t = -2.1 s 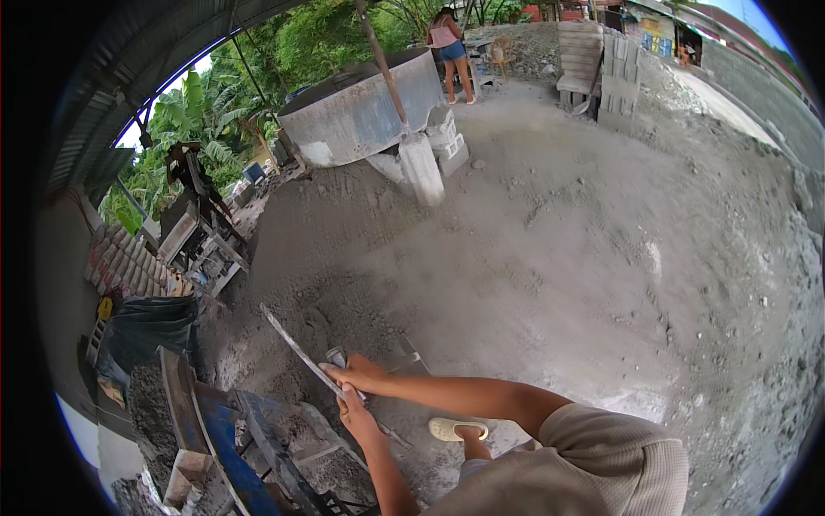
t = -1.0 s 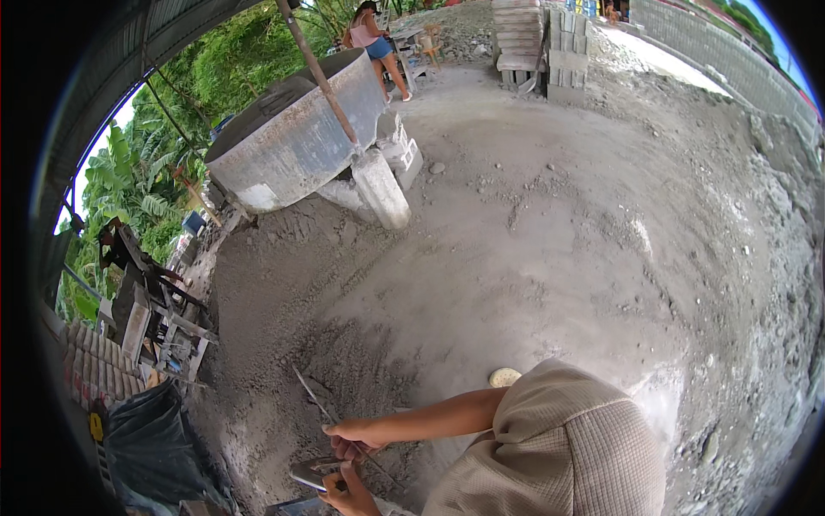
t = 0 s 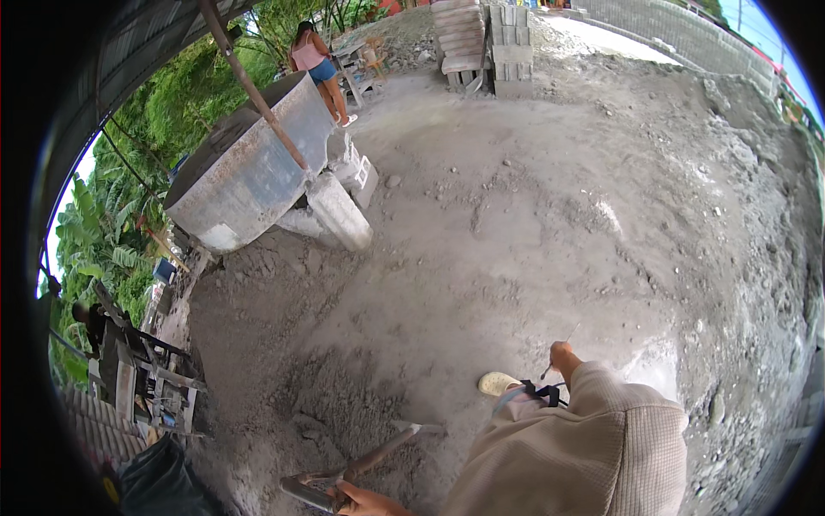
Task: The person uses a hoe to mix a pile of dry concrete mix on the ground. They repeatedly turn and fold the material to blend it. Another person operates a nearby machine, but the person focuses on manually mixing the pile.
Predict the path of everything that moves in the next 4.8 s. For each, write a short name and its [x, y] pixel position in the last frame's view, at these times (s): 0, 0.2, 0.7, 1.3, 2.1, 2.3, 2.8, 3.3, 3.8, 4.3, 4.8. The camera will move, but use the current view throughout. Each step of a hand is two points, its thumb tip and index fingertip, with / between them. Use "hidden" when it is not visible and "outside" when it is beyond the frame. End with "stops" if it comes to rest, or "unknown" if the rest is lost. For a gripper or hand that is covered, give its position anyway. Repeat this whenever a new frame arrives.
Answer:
metal shovel with D-handle: [371, 459] [371, 467] [377, 484] [388, 490] outside outside outside outside outside outside outside
long flat metal bar: [550, 364] [542, 362] [553, 344] [561, 338] [450, 328] [426, 359] [492, 206] [353, 352] [368, 441] [460, 259] [401, 359]
left hand: [336, 485]/[348, 495] [344, 493]/[351, 505] [360, 509]/[357, 512] [381, 479]/[381, 484] outside [312, 500]/[311, 502] outside outside outside outside outside
right hand: [546, 352]/[547, 356] [541, 345]/[539, 348] [547, 336]/[545, 339] [556, 340]/[557, 345] [475, 345]/[478, 356] [460, 369]/[469, 381] [470, 220]/[464, 223] [370, 363]/[368, 373] [381, 453]/[388, 456] [472, 247]/[464, 251] [406, 374]/[410, 377]

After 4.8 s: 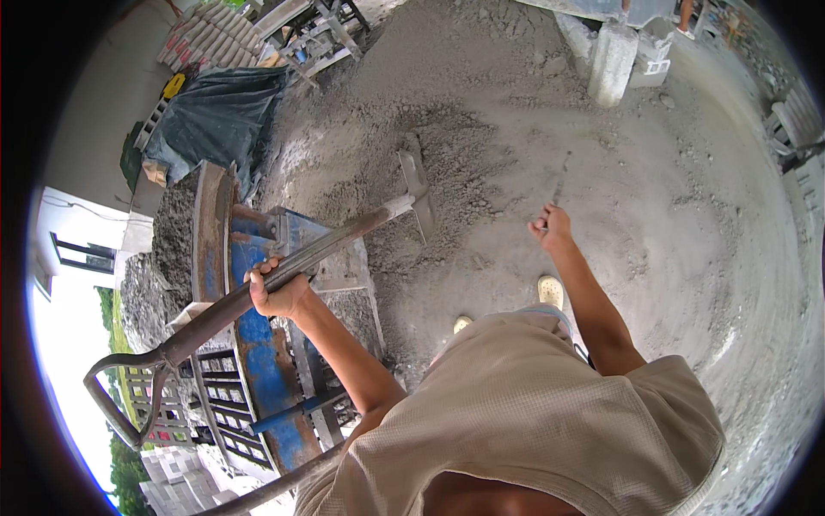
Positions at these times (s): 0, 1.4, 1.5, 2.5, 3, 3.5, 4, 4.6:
metal shovel with D-handle: [307, 257] [284, 236] [291, 239] [296, 247] [285, 233] [248, 236] [337, 241] [316, 255]
long flat metal bar: [558, 191] [541, 194] [575, 182] [607, 135] [427, 219] [588, 233] [565, 206] [466, 224]
left hand: [251, 279]/[254, 277] [221, 210]/[227, 220] [222, 220]/[228, 231] [225, 299]/[231, 296] [219, 277]/[225, 273] [169, 245]/[164, 248] [272, 264]/[274, 256] [273, 324]/[265, 296]
right hand: [546, 203]/[546, 208] [557, 232]/[555, 254] [582, 223]/[575, 241] [628, 116]/[619, 119] [435, 231]/[434, 241] [582, 251]/[582, 257] [592, 258]/[588, 253] [559, 262]/[540, 246]

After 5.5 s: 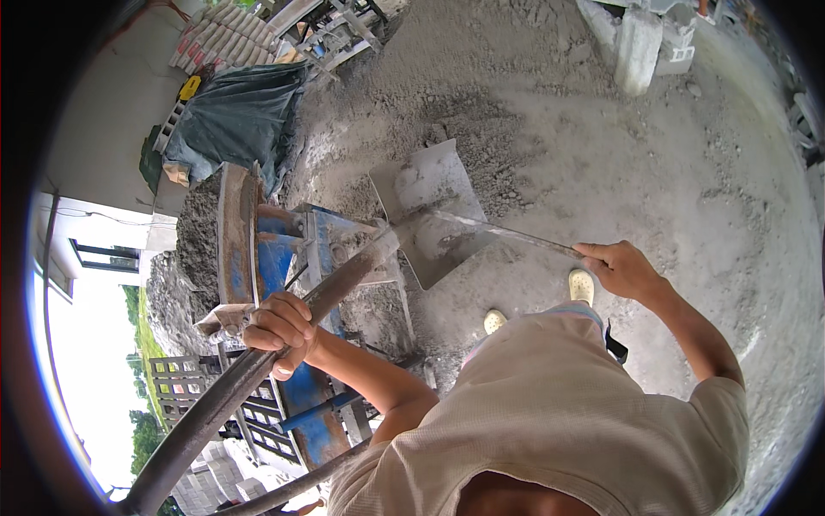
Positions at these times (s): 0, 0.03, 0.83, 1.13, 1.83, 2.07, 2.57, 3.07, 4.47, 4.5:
metal shovel with D-handle: [329, 292] [330, 292] [322, 285] [322, 275] [319, 281] [324, 283] [320, 293] [318, 293] [329, 294] [329, 295]
long flat metal bar: [513, 233] [506, 240] [503, 242] [485, 233] [474, 251] [472, 264] [473, 258] [470, 271] [484, 290] [482, 296]
left hand: [285, 374]/[277, 342] [286, 376]/[278, 343] [269, 345]/[263, 324] [264, 323]/[264, 309] [290, 290]/[290, 284] [296, 289]/[296, 286] [292, 309]/[289, 301] [296, 301]/[292, 297] [302, 315]/[294, 301] [301, 317]/[292, 303]
right hand: [587, 264]/[577, 250] [586, 267]/[576, 252] [559, 282]/[554, 267] [547, 278]/[544, 263] [551, 285]/[543, 268] [544, 293]/[539, 276] [531, 290]/[525, 274] [528, 301]/[524, 286] [551, 307]/[544, 298] [553, 313]/[544, 304]

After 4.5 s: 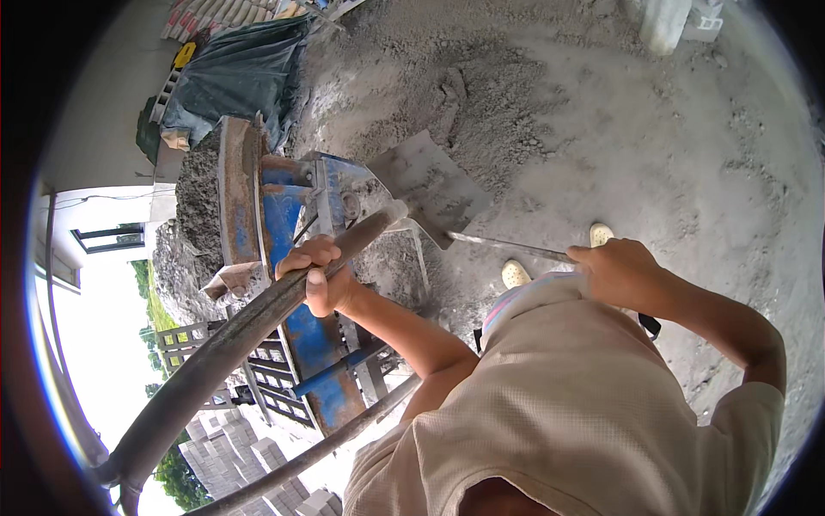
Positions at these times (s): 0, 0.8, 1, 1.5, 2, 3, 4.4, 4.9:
metal shovel with D-handle: [346, 248] [340, 241] [344, 232] [349, 226] [350, 227] [348, 234] [278, 154] [256, 111]
long flat metal bar: [518, 246] [515, 243] [526, 232] [516, 231] [509, 233] [496, 244] [518, 144] [500, 159]
left hand: [312, 276]/[302, 259] [303, 269]/[291, 251] [306, 257]/[293, 239] [311, 240]/[300, 226] [307, 250]/[294, 233] [320, 233]/[308, 222] [214, 169]/[212, 169] [176, 131]/[182, 133]
right hand: [596, 270]/[585, 259] [594, 272]/[580, 255] [594, 266]/[580, 249] [581, 261]/[568, 243] [569, 261]/[560, 250] [554, 272]/[548, 266] [576, 195]/[579, 206] [553, 219]/[554, 230]

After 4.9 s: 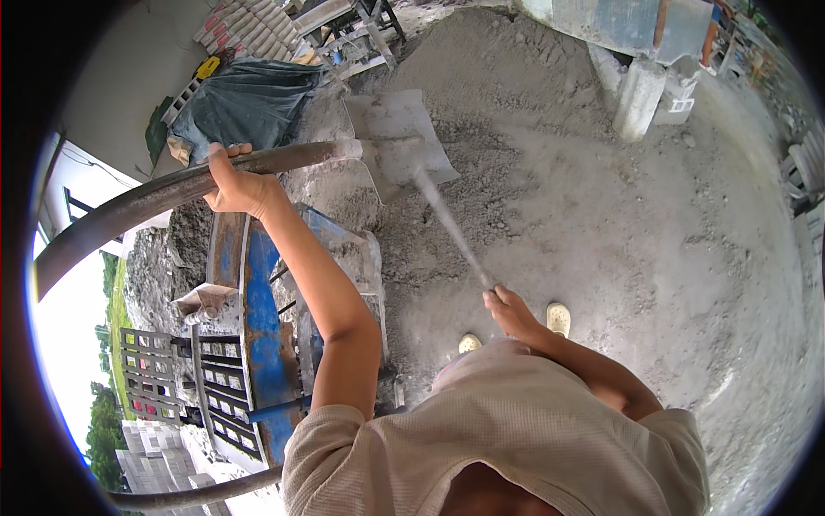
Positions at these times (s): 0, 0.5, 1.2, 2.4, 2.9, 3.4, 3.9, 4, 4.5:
metal shovel with D-handle: [277, 160] [248, 181] [259, 167] [291, 202] [385, 166] [523, 137] [551, 156] [546, 155] [537, 162]
long flat metal bar: [456, 235] [685, 180] [537, 178] [429, 142] [360, 118] [454, 75] [494, 63] [489, 61] [483, 58]
left hand: [214, 152]/[217, 156] [180, 174]/[178, 173] [189, 153]/[188, 161] [240, 179]/[244, 194] [392, 153]/[356, 152] [398, 198]/[363, 237] [376, 205]/[357, 265] [370, 207]/[353, 264] [359, 216]/[354, 267]
right hand: [497, 286]/[498, 297] [609, 159]/[585, 167] [474, 220]/[470, 232] [447, 257]/[461, 233] [422, 200]/[430, 183] [485, 171]/[491, 153] [507, 177]/[515, 156] [504, 177]/[513, 156] [499, 180]/[510, 161]

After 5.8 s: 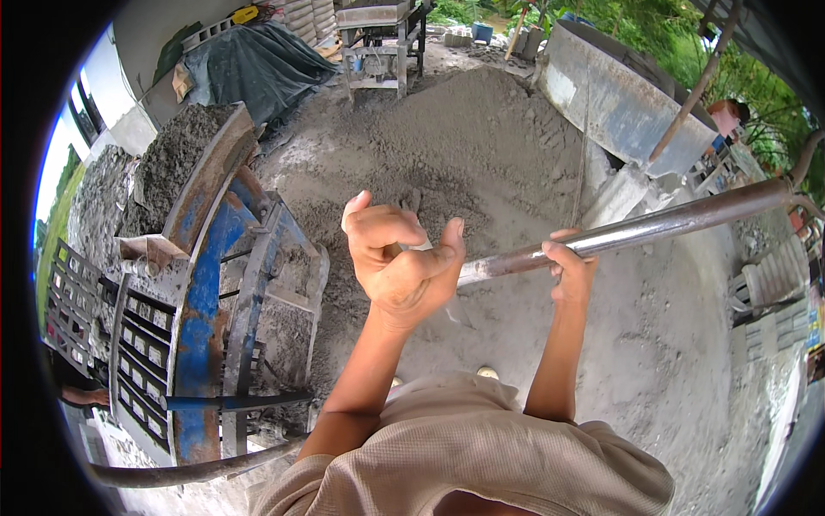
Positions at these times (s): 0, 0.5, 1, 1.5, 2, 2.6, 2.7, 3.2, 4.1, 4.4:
metal shovel with D-handle: [577, 245] [576, 247] [575, 246] [572, 248] [571, 249] [575, 249] [576, 249] [579, 249] [654, 244] [653, 233]
long flat metal bar: [581, 161] [582, 162] [576, 159] [572, 162] [573, 163] [575, 164] [575, 164] [577, 165] [654, 190] [657, 181]
left hand: [460, 228]/[445, 262] [461, 230]/[427, 278] [471, 239]/[425, 278] [444, 235]/[436, 264] [450, 234]/[434, 265] [467, 237]/[434, 270] [469, 238]/[434, 270] [480, 233]/[456, 253] [599, 218]/[609, 227] [599, 196]/[612, 198]

